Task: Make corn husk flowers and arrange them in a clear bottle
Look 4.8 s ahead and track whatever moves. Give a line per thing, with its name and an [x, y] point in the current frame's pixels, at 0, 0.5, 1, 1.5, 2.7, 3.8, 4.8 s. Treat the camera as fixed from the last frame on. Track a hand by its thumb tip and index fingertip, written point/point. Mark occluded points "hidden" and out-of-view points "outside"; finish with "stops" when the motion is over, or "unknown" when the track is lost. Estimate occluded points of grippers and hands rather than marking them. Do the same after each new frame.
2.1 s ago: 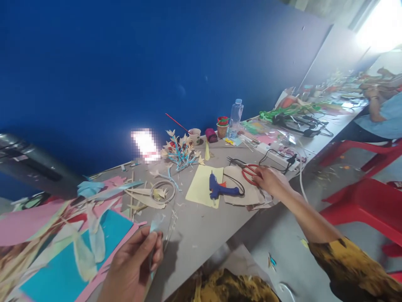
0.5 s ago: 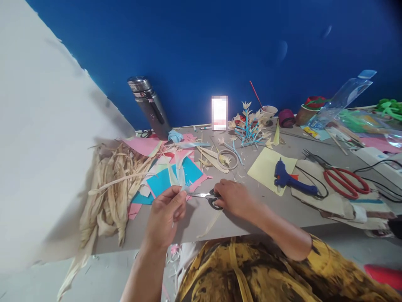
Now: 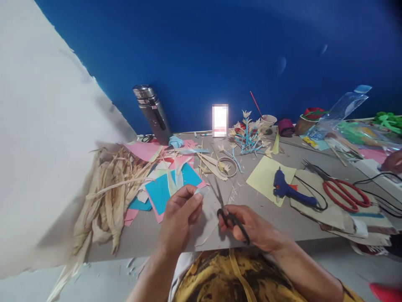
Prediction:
black-handled scissors: [225, 213] [227, 216] [226, 212] [217, 198] stops
small light blue husk strip: [199, 193] [209, 194] [207, 194] [194, 200] [207, 210] [215, 205] [216, 208]
left hand: [202, 193]/[198, 200] [214, 193]/[209, 204] [208, 194]/[205, 202] [198, 200]/[195, 206] [210, 199]/[205, 201] [218, 204]/[213, 206] [218, 205]/[215, 209]
right hand: [228, 237]/[224, 227] [227, 232]/[231, 234] [221, 224]/[229, 233] [216, 215]/[225, 202] [237, 196]/[234, 200] [239, 176]/[237, 171] [234, 181]/[234, 179]

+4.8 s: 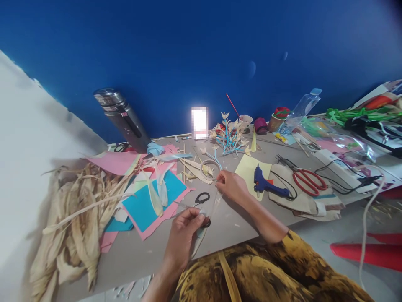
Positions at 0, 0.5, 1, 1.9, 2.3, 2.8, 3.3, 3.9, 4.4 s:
blue hot glue gun: [264, 184] [264, 184] [264, 184] [263, 181] [264, 177] [263, 179] [324, 157] [298, 171] [275, 183]
small light blue husk strip: [203, 216] [203, 208] [213, 204] [224, 204] [241, 192] hidden hidden [246, 184] [256, 177]
cream husk flower on wire stem: [208, 170] [216, 197] [220, 204] hidden hidden [206, 196] stops
left hand: [204, 213]/[202, 217] [207, 205]/[205, 211] [216, 196]/[212, 197] [229, 197]/[219, 196] [248, 183]/[241, 188] [247, 181]/[249, 186] [244, 178]/[246, 181] [252, 170]/[247, 174] [262, 169]/[256, 175]
right hand: [219, 184]/[218, 182] [223, 195]/[220, 195] [226, 194]/[225, 195] [272, 189]/[268, 180] [268, 183]/[266, 182] [270, 185]/[265, 182] [330, 162]/[309, 160] [309, 175]/[286, 175] [278, 193]/[273, 182]

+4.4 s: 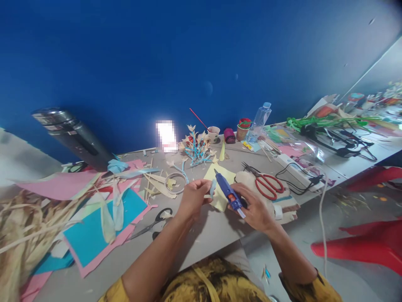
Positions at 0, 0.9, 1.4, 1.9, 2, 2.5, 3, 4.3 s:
blue hot glue gun: [230, 194] [240, 197] [234, 192] [227, 200] [230, 194] [230, 191] [260, 175] [244, 190]
small light blue husk strip: [212, 189] [213, 193] [218, 199] [215, 198] [217, 198] [222, 201] [220, 191] [213, 196]
left hand: [216, 181]/[214, 187] [217, 196]/[216, 189] [223, 202]/[223, 195] [223, 202]/[223, 193] [223, 203]/[223, 193] [228, 206]/[227, 200] [226, 194]/[225, 189] [217, 199]/[213, 192]
right hand: [232, 203]/[227, 192] [249, 200]/[237, 190] [244, 198]/[233, 188] [240, 203]/[227, 193] [241, 198]/[229, 188] [237, 199]/[228, 190] [264, 179]/[247, 181] [254, 194]/[243, 186]

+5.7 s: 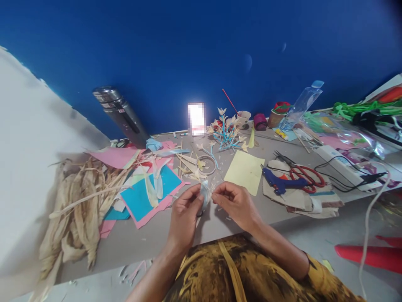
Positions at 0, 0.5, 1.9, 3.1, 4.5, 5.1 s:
cream husk flower on wire stem: [200, 176] [197, 177] [196, 183] [198, 185] [201, 187] [203, 186]
left hand: [205, 195]/[203, 189] [201, 194]/[202, 190] [198, 191]/[198, 202] [203, 193]/[200, 201] [210, 194]/[207, 194] [209, 194]/[205, 201]

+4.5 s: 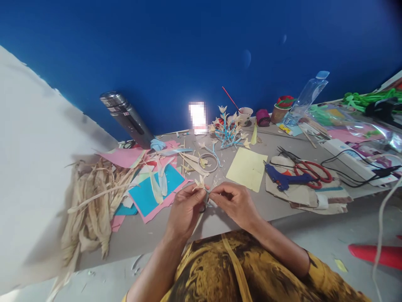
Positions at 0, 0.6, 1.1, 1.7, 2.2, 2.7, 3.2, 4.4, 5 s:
small light blue husk strip: [208, 195] [209, 193] [209, 191] [209, 193] [218, 199] [222, 198] [224, 197] [221, 192] [227, 180]
cream husk flower on wire stem: [201, 183] [203, 182] [201, 179] [202, 179] [215, 183] [222, 183] [225, 182] [222, 176] [224, 166]
left hand: [209, 190]/[207, 190] [209, 190]/[205, 196] [209, 187]/[207, 188] [209, 188]/[207, 194] [221, 193]/[219, 199] [224, 190]/[217, 200] [225, 194]/[218, 197] [222, 193]/[217, 192] [233, 184]/[222, 186]
right hand: [211, 195]/[210, 200] [217, 191]/[217, 202] [213, 194]/[212, 196] [215, 191]/[213, 196] [217, 192]/[218, 194] [222, 191]/[229, 194] [224, 190]/[226, 192] [240, 181]/[236, 181] [262, 176]/[257, 179]

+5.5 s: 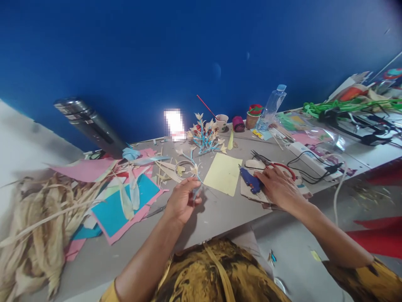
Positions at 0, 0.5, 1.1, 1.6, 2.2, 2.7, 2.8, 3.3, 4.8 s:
blue hot glue gun: [251, 180] [269, 164] [322, 154] [279, 162] [243, 170] [241, 171] [241, 170] [252, 180] [245, 193]
small light blue husk strip: [197, 189] [206, 184] [213, 180] [213, 184] [224, 186] [221, 183] [221, 184] [214, 182] [213, 179]
cream husk flower on wire stem: [195, 171] [205, 166] [208, 162] [209, 167] [216, 171] [211, 169] [210, 169] [206, 167] [201, 168]
left hand: [202, 184]/[195, 181] [213, 177]/[205, 178] [218, 174]/[209, 176] [218, 179]/[210, 180] [225, 181]/[223, 182] [224, 179]/[220, 182] [224, 180]/[219, 184] [214, 177]/[209, 180] [211, 175]/[206, 179]
right hand: [265, 182]/[255, 175] [269, 169]/[266, 163] [294, 160]/[292, 157] [266, 164]/[265, 165] [230, 178]/[231, 178] [229, 181]/[230, 181] [230, 180]/[231, 180] [237, 185]/[239, 188] [231, 200]/[245, 203]

